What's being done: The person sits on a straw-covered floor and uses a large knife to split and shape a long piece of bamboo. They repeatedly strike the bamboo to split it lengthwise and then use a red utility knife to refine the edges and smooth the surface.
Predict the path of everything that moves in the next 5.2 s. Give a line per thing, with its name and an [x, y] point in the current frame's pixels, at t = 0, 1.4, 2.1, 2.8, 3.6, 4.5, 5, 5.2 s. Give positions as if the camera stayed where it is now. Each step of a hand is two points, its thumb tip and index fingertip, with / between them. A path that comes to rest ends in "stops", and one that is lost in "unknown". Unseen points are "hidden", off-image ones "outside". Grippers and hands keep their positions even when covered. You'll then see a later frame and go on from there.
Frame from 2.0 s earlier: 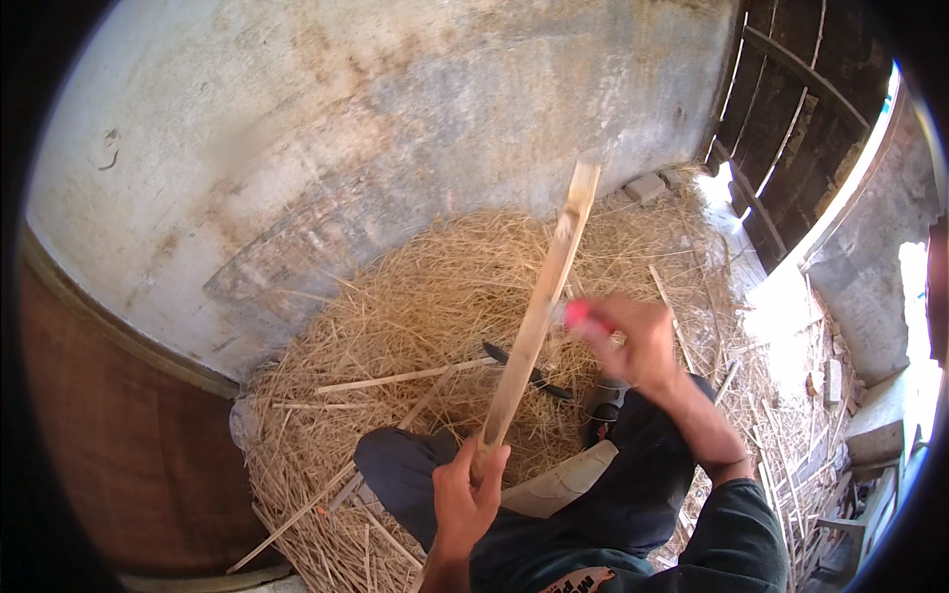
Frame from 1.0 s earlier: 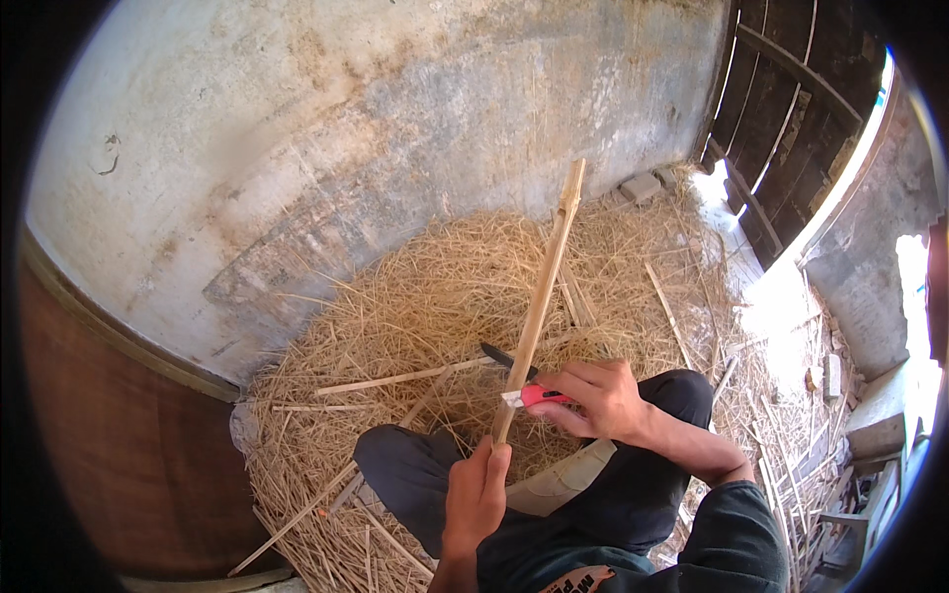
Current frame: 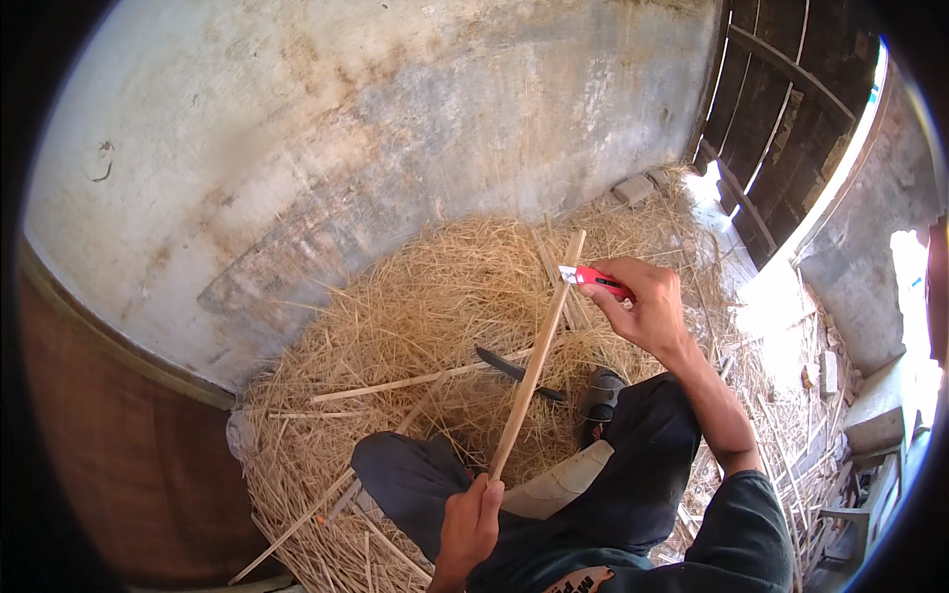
split bamboo strip: [538, 357] [551, 376] [545, 355] [555, 316] [549, 308] [562, 387] [537, 340] [541, 338]
red utility knife: [596, 280] [620, 284] [609, 281] [555, 398] [558, 382] [670, 200] [610, 323] [595, 347]
left hand: [497, 479]/[495, 498] [501, 464]/[527, 457] [510, 492]/[513, 465] [516, 465]/[518, 452] [503, 454]/[499, 473] [499, 507]/[497, 524] [475, 456]/[490, 494] [475, 455]/[492, 499]
right hand: [588, 288]/[597, 271] [588, 288]/[595, 298] [603, 291]/[591, 295] [549, 416]/[558, 383] [554, 392]/[561, 364] [671, 211]/[672, 211] [599, 331]/[604, 313] [581, 362]/[586, 337]

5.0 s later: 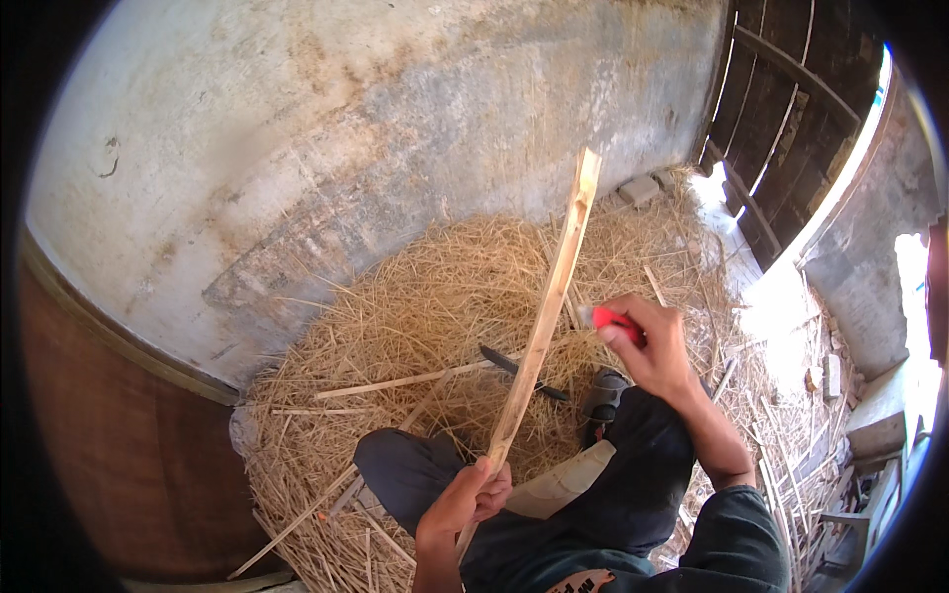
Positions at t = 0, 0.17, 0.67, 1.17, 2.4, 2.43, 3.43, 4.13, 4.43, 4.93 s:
split bamboo strip: [540, 338] [544, 336] [541, 326] [565, 336] [570, 333] [567, 330] [553, 294] [550, 305] [557, 326] [551, 314]
red utility knife: [612, 322] [597, 345] [590, 349] [600, 335] [614, 321] [613, 321] [554, 404] [555, 395] [609, 304] [557, 399]
left hand: [476, 452]/[491, 491] [476, 452]/[493, 496] [476, 449]/[500, 502] [494, 443]/[532, 495] [505, 440]/[524, 473] [503, 439]/[522, 473] [528, 431]/[514, 443] [519, 436]/[507, 449] [519, 451]/[510, 458] [516, 446]/[504, 455]
right hand: [602, 329]/[607, 312] [583, 360]/[588, 335] [562, 369]/[557, 338] [561, 359]/[555, 336] [580, 338]/[573, 322] [582, 336]/[574, 321] [549, 420]/[553, 385] [554, 408]/[560, 376] [598, 321]/[608, 298] [553, 413]/[559, 384]

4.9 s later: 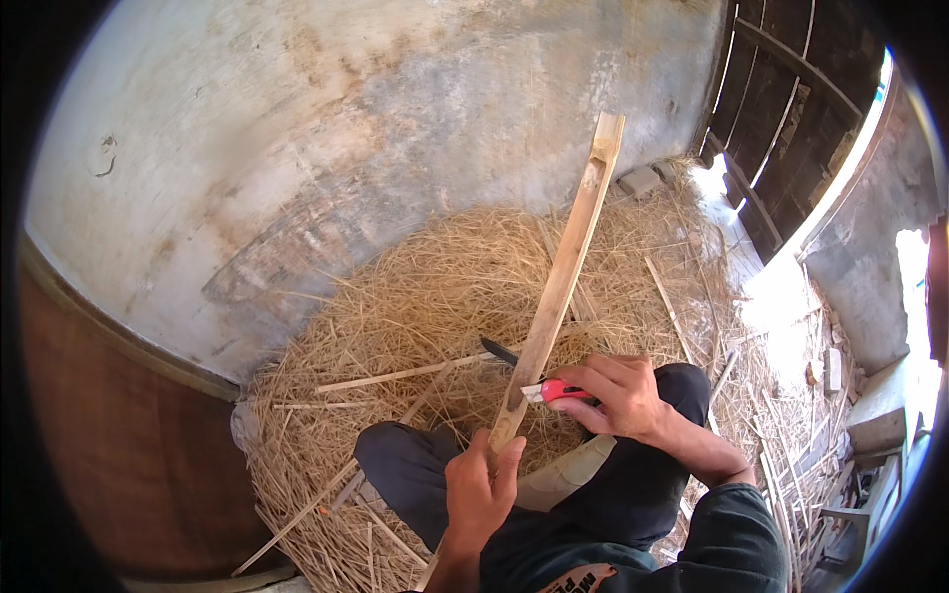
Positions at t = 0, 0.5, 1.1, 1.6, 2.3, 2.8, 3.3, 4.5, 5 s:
split bamboo strip: [553, 305] [558, 303] [561, 344] [561, 314] [569, 357] [558, 354] [545, 334] [559, 330] [547, 315]
red utility knife: [559, 391] [552, 407] [640, 305] [560, 400] [651, 267] [641, 259] [637, 270] [621, 272] [549, 403]
left hand: [518, 440]/[506, 448] [525, 442]/[506, 458] [520, 478]/[507, 487] [525, 451]/[508, 463] [520, 487]/[500, 500] [513, 483]/[498, 498] [500, 469]/[501, 489] [509, 471]/[505, 487] [502, 456]/[498, 472]
right hand: [555, 406]/[561, 376] [548, 420]/[557, 389] [631, 314]/[633, 297] [556, 416]/[566, 383] [638, 272]/[650, 258] [628, 262]/[633, 253] [641, 276]/[623, 278] [613, 292]/[623, 275] [545, 419]/[551, 391]

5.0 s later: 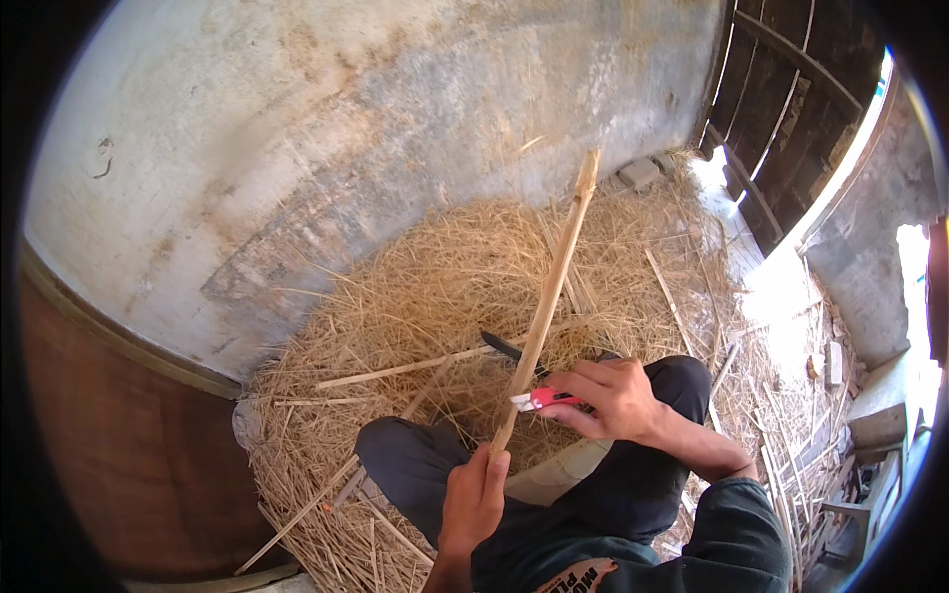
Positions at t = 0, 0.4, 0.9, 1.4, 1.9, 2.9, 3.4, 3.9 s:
split bamboo strip: [546, 308] [548, 309] [563, 355] [546, 326] [550, 314] [551, 347] stops
red utility knife: [549, 397] [547, 398] [635, 253] [578, 366] [559, 383] [621, 277] [632, 241] [620, 235]
left hand: [502, 451]/[498, 467] [506, 452]/[498, 467] [508, 483]/[503, 497] [501, 465]/[498, 481] [505, 458]/[496, 472] [494, 474]/[500, 502] [494, 461]/[500, 492] [500, 463]/[501, 486]
right hand: [546, 413]/[551, 385] [545, 415]/[552, 385] [628, 259]/[634, 251] [571, 382]/[576, 361] [555, 394]/[561, 368] [621, 256]/[602, 282] [603, 247]/[606, 219] [603, 238]/[616, 238]

